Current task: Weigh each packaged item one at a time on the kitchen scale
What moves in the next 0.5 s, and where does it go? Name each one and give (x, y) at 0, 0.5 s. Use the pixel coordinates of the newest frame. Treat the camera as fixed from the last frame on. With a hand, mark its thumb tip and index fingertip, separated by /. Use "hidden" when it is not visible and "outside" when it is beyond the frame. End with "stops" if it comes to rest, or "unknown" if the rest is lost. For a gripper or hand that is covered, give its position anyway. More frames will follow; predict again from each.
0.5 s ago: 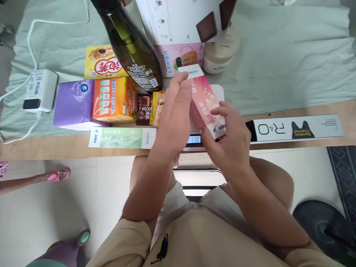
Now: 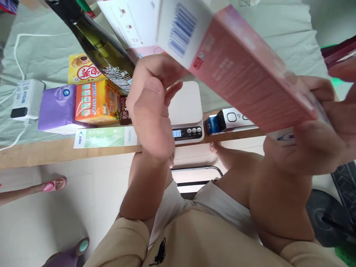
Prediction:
pink toothpaste box: (245, 70) (330, 81)
left hand: (153, 68)/(168, 79) (282, 79)/(265, 61)
right hand: (312, 110)/(312, 75) outside

